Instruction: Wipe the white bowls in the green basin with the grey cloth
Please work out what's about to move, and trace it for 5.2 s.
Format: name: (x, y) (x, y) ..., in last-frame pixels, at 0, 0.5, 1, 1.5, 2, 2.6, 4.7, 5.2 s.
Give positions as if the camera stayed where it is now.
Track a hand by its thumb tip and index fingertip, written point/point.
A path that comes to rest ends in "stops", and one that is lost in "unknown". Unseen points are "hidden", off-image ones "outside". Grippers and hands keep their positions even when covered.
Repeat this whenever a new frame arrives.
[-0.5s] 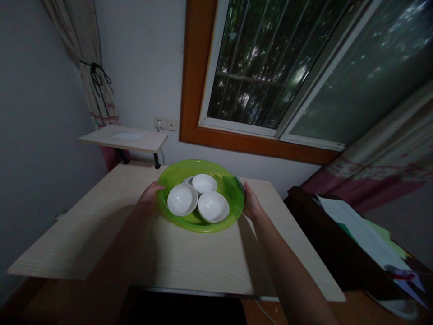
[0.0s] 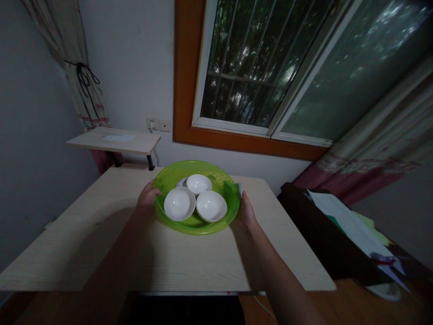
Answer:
grey cloth: (239, 190) (239, 192) (239, 193) (241, 202) (237, 192) (243, 198) hidden (234, 186)
right hand: (241, 189)/(224, 188) (244, 189)/(228, 189) (243, 190)/(227, 190) (247, 202)/(241, 196) (239, 187)/(232, 184) (244, 191)/(242, 191) unknown

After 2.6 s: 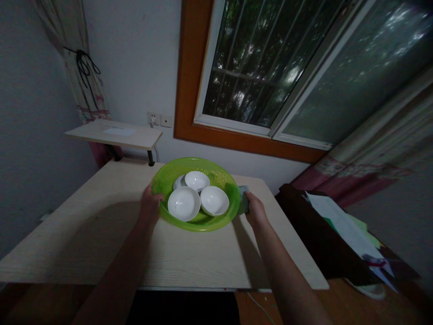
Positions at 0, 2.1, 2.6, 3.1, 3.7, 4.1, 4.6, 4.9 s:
grey cloth: (243, 198) hidden (234, 185) (235, 189) (222, 173) (230, 183) (239, 188) (246, 191)

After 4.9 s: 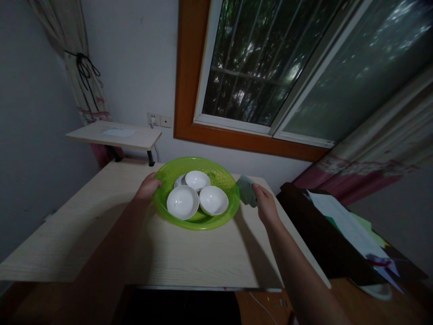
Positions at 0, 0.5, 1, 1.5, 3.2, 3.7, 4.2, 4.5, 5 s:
grey cloth: (246, 190) (231, 183) (231, 185) (232, 186) (231, 229) (230, 189) (227, 181) (233, 190) (239, 189)
right hand: (254, 184)/(249, 182) (225, 189)/(224, 186) (226, 193)/(225, 196) (229, 195)/(228, 202) (222, 219)/(226, 229) (227, 197)/(229, 203) (224, 190)/(223, 195) (236, 194)/(228, 193) (241, 190)/(234, 183)

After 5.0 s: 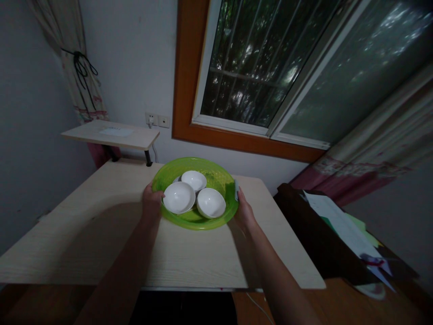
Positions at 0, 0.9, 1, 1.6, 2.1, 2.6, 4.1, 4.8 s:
grey cloth: (236, 190) (240, 193) (241, 195) (235, 186) (237, 198) (238, 187) (238, 194) (237, 191)
left hand: (165, 195)/(164, 181) (165, 195)/(163, 181) (165, 195)/(163, 182) (164, 195)/(162, 183) (165, 193)/(163, 182) (165, 193)/(163, 180) (172, 197)/(160, 186) (167, 182)/(170, 175)
right hand: (238, 190)/(232, 184) (244, 187)/(236, 184) (247, 190)/(240, 185) (234, 179)/(230, 176) (236, 192)/(229, 190) (236, 178)/(227, 180) (239, 187)/(225, 185) (236, 185)/(225, 186)

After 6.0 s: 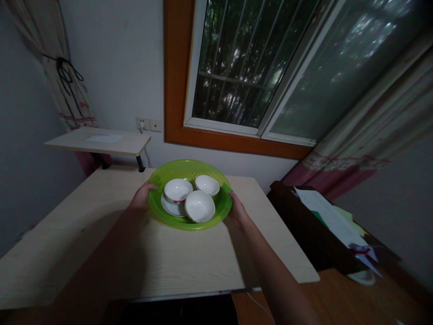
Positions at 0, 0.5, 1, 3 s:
left hand: (159, 188)/(161, 179) (158, 195)/(158, 186) stops
right hand: (226, 192)/(219, 189) (228, 193)/(218, 190) (232, 195)/(220, 192) (229, 191)/(229, 191)

